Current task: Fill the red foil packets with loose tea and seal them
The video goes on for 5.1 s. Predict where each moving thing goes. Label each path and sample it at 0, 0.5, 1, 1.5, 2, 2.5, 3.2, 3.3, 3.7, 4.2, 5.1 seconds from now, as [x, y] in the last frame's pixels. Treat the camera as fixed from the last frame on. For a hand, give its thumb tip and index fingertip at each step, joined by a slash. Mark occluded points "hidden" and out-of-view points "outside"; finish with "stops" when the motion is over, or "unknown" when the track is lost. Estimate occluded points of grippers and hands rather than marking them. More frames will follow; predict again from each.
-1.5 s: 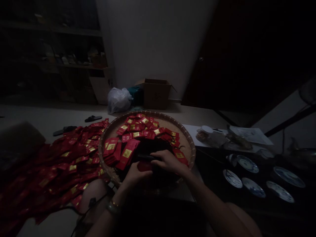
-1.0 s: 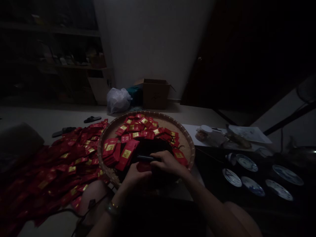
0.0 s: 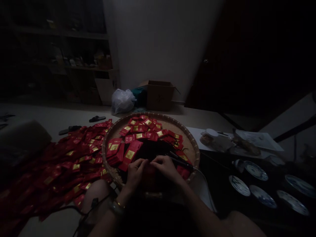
red foil tea packet: [149, 172] [149, 135] hidden hidden hidden hidden hidden hidden hidden hidden hidden
red foil tea packet: [131, 153] [132, 152] [141, 161] [148, 162] [149, 170] [150, 170] [153, 169] [154, 168] [156, 165] [149, 166] [139, 165]
left hand: [147, 160]/[149, 164] [130, 161]/[129, 158] [132, 159]/[136, 159] [147, 162]/[147, 156] [147, 165]/[149, 159] [148, 161]/[150, 164] [150, 162]/[152, 165] [150, 162]/[152, 165] [151, 172]/[154, 159] [148, 174]/[151, 164] [140, 169]/[138, 156]
right hand: [150, 163]/[150, 166] [156, 133]/[156, 129] [152, 152]/[149, 152] [152, 163]/[152, 147] [153, 159]/[151, 155] [153, 164]/[151, 168] [151, 173]/[152, 179] [151, 174]/[151, 179] [152, 160]/[147, 167] [142, 167]/[140, 175] [149, 178]/[144, 162]

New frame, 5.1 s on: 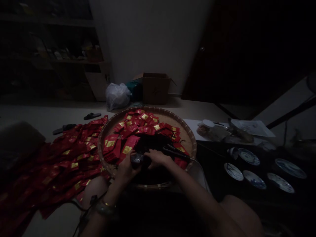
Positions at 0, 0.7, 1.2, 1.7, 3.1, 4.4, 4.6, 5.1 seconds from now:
red foil tea packet: [136, 160] [139, 158] [140, 156] [141, 155] [142, 160] [141, 156] [142, 156] [144, 158]
left hand: [138, 164]/[135, 152] [139, 162]/[138, 152] [141, 159]/[138, 150] [142, 161]/[138, 150] [139, 159]/[140, 156] [143, 164]/[144, 168] [143, 161]/[145, 163] [143, 162]/[146, 164]
right hand: [148, 172]/[142, 157] [154, 154]/[150, 149] [144, 154]/[140, 148] [145, 154]/[141, 148] [146, 161]/[145, 160] [159, 155]/[155, 152] [154, 152]/[150, 149] [148, 156]/[143, 156]

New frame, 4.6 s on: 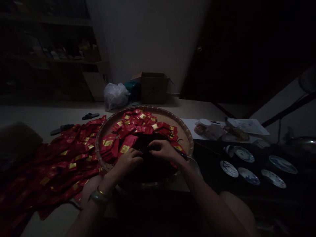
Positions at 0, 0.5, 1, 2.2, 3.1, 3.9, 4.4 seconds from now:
red foil tea packet: [139, 155] [142, 157] [143, 157] [141, 162] [139, 162] [144, 163] [142, 164]
left hand: [140, 160]/[143, 162] [141, 161]/[144, 163] [140, 160]/[143, 161] [139, 167]/[137, 172] unknown
right hand: [151, 151]/[147, 147] [146, 155]/[141, 155] [150, 153]/[145, 151] [146, 162]/[140, 164] [140, 164]/[137, 157] [142, 147]/[145, 147] [141, 150]/[143, 151]

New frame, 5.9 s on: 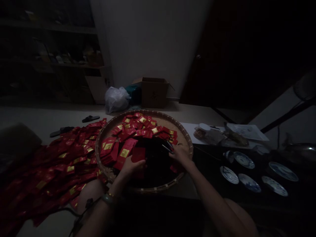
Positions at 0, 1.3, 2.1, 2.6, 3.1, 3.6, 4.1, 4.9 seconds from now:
black handheld heat sealer: [172, 150] [152, 154] [157, 153] [152, 155] [172, 157] [171, 159] stops
red foil tea packet: [139, 161] [143, 164] [144, 165] [143, 165] [140, 164] [143, 171] [148, 115] hidden
left hand: [147, 160]/[143, 156] [151, 167]/[148, 160] [150, 169]/[149, 160] [150, 167]/[149, 160] [141, 154]/[141, 155] [142, 158]/[141, 166] [126, 158]/[125, 154] [123, 154]/[127, 153]
right hand: [169, 153]/[167, 145] [150, 158]/[147, 153] [153, 156]/[149, 153] [151, 159]/[149, 154] [168, 157]/[168, 152] [144, 160]/[144, 162] [158, 126]/[157, 123] [152, 157]/[150, 156]

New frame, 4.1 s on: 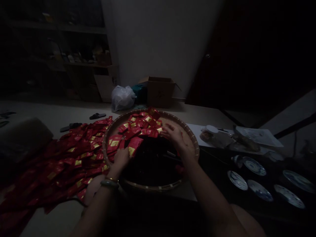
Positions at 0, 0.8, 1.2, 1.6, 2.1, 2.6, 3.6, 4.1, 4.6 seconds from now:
red foil tea packet: [132, 149] [135, 151] [148, 161] [144, 168] [146, 165] [149, 166] [152, 161] [152, 163] [150, 159]
left hand: [131, 155]/[130, 152] [128, 152]/[132, 151] [142, 161]/[148, 156] [142, 157]/[141, 147] [144, 159]/[146, 158] [147, 161]/[148, 161] [150, 164]/[153, 153] [150, 168]/[155, 157] [145, 168]/[152, 161]
right hand: [164, 126]/[163, 122] [157, 156]/[155, 155] [150, 158]/[153, 142] [150, 158]/[146, 150] [148, 160]/[145, 166] [152, 163]/[149, 166] [153, 154]/[145, 159] unknown

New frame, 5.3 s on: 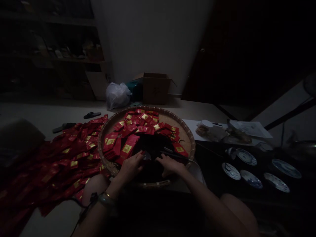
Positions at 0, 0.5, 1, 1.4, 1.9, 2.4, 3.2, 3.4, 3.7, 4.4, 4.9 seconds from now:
left hand: [141, 164]/[144, 158] [142, 161]/[144, 155] [140, 161]/[143, 154] [140, 161]/[143, 154] [141, 162]/[142, 153] [137, 161]/[141, 154] [140, 156]/[140, 148] [142, 152]/[142, 148] [148, 161]/[147, 156] [137, 155]/[141, 154] [139, 157]/[141, 158]
right hand: [165, 176]/[156, 162] [159, 154]/[156, 146] [149, 154]/[145, 148] [146, 152]/[141, 146] [145, 154]/[141, 152] [148, 161]/[146, 153] [147, 153]/[144, 146] [144, 151]/[146, 152] [144, 150]/[149, 152] [152, 158]/[148, 149] [158, 167]/[152, 161]

